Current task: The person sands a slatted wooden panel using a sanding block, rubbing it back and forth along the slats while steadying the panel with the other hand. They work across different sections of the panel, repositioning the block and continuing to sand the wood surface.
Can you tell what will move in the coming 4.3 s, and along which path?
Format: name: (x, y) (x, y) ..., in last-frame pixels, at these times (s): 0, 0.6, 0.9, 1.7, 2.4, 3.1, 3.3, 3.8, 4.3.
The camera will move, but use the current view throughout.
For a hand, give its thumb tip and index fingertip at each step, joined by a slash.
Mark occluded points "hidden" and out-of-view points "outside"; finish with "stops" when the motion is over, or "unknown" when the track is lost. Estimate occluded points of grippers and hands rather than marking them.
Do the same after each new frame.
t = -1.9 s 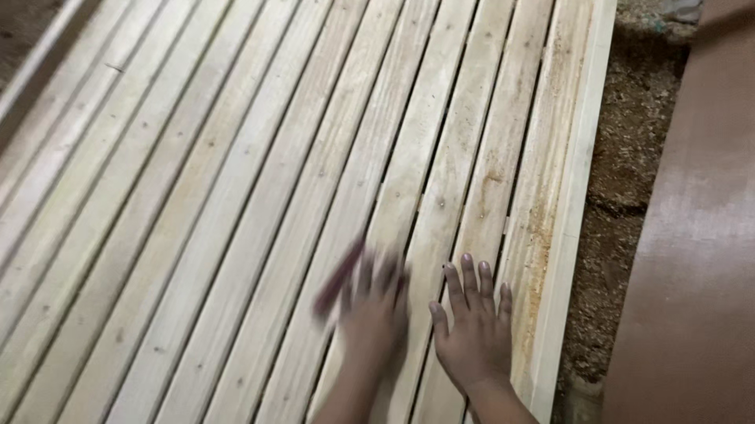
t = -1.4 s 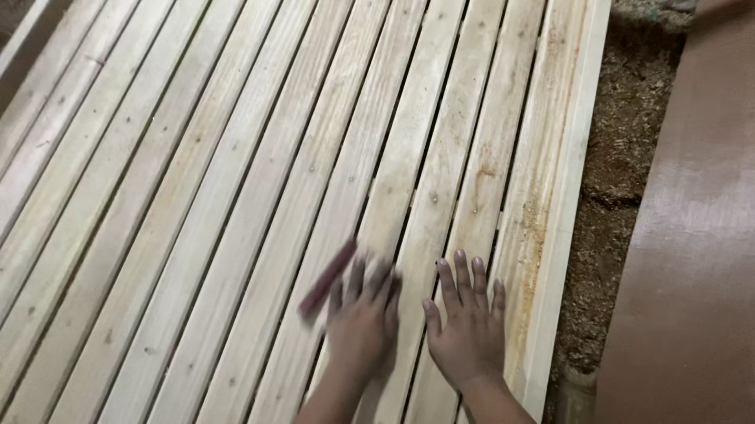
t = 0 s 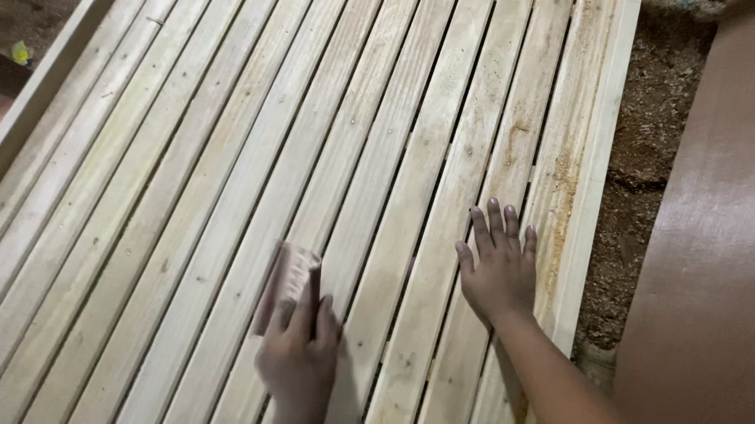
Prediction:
folded maroon sandpaper with printed backing: (291, 292) (348, 279) (339, 282) (333, 265) (352, 237) (334, 288) (344, 248) (363, 227) (372, 220)
left hand: (332, 306)/(318, 286) (403, 317)/(399, 276) (392, 301)/(393, 268) (383, 273)/(386, 256) (402, 238)/(401, 216) (389, 281)/(390, 257) (395, 248)/(397, 233) (411, 223)/(412, 208) (423, 218)/(424, 203)
right hand: (461, 244)/(477, 208) (459, 249)/(476, 210) (451, 249)/(469, 210) (445, 261)/(467, 228) (444, 259)/(466, 226) (449, 228)/(473, 193) (455, 198)/(483, 167) (456, 206)/(485, 173) (456, 205)/(483, 174)

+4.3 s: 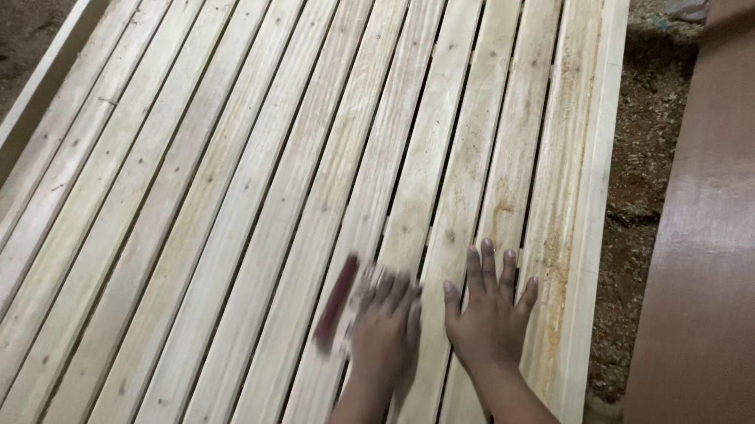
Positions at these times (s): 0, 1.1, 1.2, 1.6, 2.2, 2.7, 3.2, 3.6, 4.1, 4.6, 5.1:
folded maroon sandpaper with printed backing: (360, 310) (382, 239) (383, 231) (355, 242) (361, 228) outside (322, 380) outside outside outside outside
left hand: (415, 305)/(414, 285) (434, 234)/(432, 215) (436, 231)/(434, 212) (405, 237)/(405, 218) (410, 220)/(407, 202) outside (362, 408)/(362, 385) outside outside/(366, 401) outside outside
right hand: (449, 284)/(475, 247) (450, 286)/(475, 248) (451, 287)/(476, 248) (448, 286)/(474, 248) (450, 283)/(475, 246) (434, 342)/(460, 296) (422, 372)/(447, 328) (436, 415)/(459, 362) outside/(458, 411) outside outside

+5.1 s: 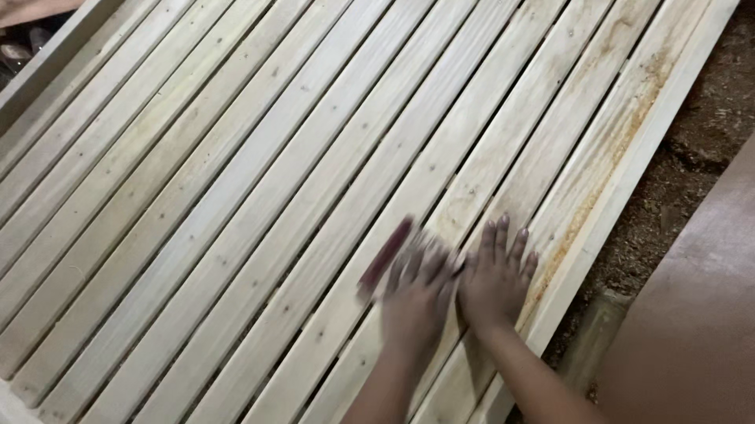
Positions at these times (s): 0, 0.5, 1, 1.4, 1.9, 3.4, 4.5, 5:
folded maroon sandpaper with printed backing: (407, 267) (379, 302) (363, 329) (352, 350) (358, 335) (369, 324) (379, 265) (382, 304)
left hand: (448, 291)/(449, 270) (422, 320)/(420, 295) (404, 353)/(412, 324) (395, 371)/(406, 338) (403, 357)/(417, 326) (411, 344)/(417, 314) (413, 289)/(413, 270) (424, 334)/(430, 303)
right hand: (469, 254)/(492, 222) (479, 270)/(494, 239) (477, 265)/(499, 235) (461, 284)/(491, 253) (464, 287)/(492, 256) (501, 271)/(517, 234) (502, 276)/(519, 236) (501, 281)/(518, 241)

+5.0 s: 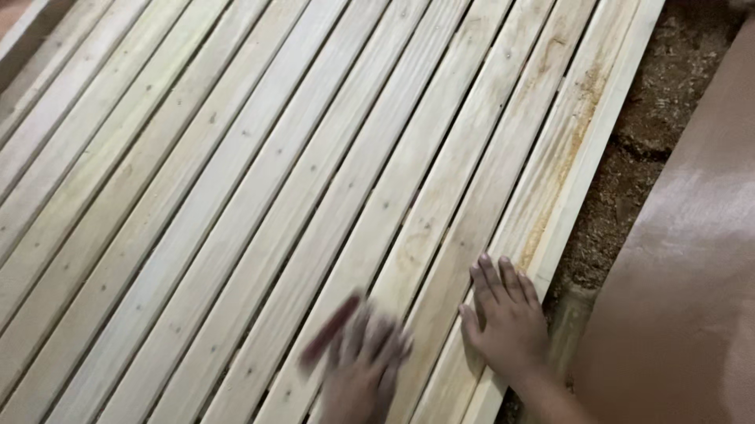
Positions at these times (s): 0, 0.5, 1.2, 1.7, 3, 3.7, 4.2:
folded maroon sandpaper with printed backing: (352, 342) (353, 335) (353, 303) (355, 296) (385, 238) (352, 323) (489, 277)
left hand: (396, 367)/(399, 334) (400, 343)/(399, 311) (400, 306)/(399, 284) (400, 301)/(401, 277) (429, 250)/(434, 224) (401, 334)/(404, 310) (410, 249)/(392, 229)
right hand: (465, 306)/(477, 264) (460, 306)/(473, 265) (459, 309)/(471, 268) (461, 309)/(474, 267) (462, 304)/(474, 263) (457, 299)/(471, 259) (483, 257)/(486, 258)

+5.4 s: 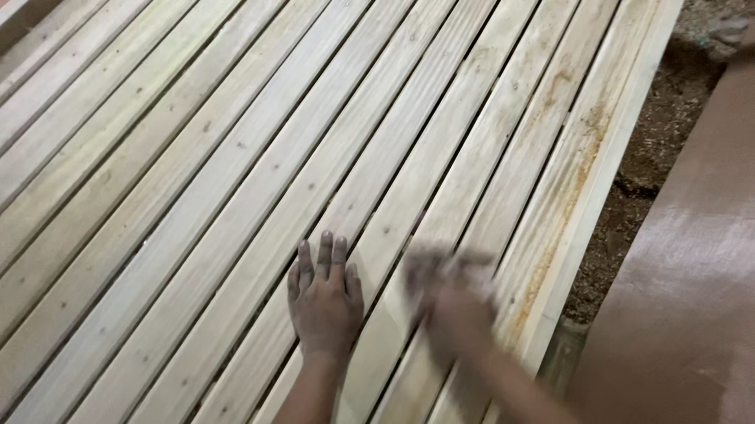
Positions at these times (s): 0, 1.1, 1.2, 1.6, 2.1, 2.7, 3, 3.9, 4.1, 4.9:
folded maroon sandpaper with printed backing: (451, 289) (510, 178) (479, 249) (512, 173) (501, 189) (502, 182) (514, 174) (475, 221) (478, 212) (484, 200)
left hand: (351, 267)/(339, 238) (409, 187)/(404, 158) (415, 174)/(411, 145) (434, 132)/(432, 109) (434, 136)/(432, 113) (435, 138)/(433, 117) (437, 134)/(434, 113) (434, 137)/(432, 117) (424, 137)/(423, 116) (405, 157)/(400, 135)
right hand: (415, 301)/(403, 276) (469, 171)/(471, 156) (441, 239)/(441, 211) (474, 171)/(469, 157) (456, 196)/(454, 162) (474, 189)/(466, 155) (477, 152)/(467, 142) (451, 218)/(448, 190) (443, 213)/(437, 172) (445, 217)/(442, 186)

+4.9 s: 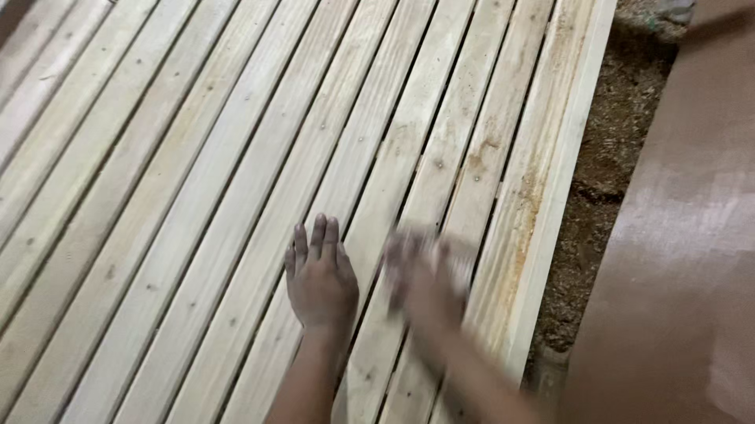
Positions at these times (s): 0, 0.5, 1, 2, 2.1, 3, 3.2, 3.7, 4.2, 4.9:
folded maroon sandpaper with printed backing: (432, 271) (435, 318) (462, 272) (426, 268) (418, 319) (430, 333) (434, 333) (417, 327) (407, 325) outside
left hand: (338, 248)/(331, 221) (331, 262)/(323, 234) (331, 267)/(321, 240) (330, 298)/(325, 268) (330, 297)/(326, 265) (332, 297)/(327, 264) (331, 295)/(328, 263) (331, 293)/(326, 263) (312, 344)/(309, 314) (339, 357)/(320, 323)
right hand: (394, 297)/(387, 262) (394, 310)/(397, 267) (428, 265)/(416, 219) (386, 302)/(387, 268) (377, 331)/(377, 285) (391, 341)/(384, 309) (405, 333)/(394, 314) (393, 349)/(375, 313) (375, 349)/(369, 319) outside/(366, 394)

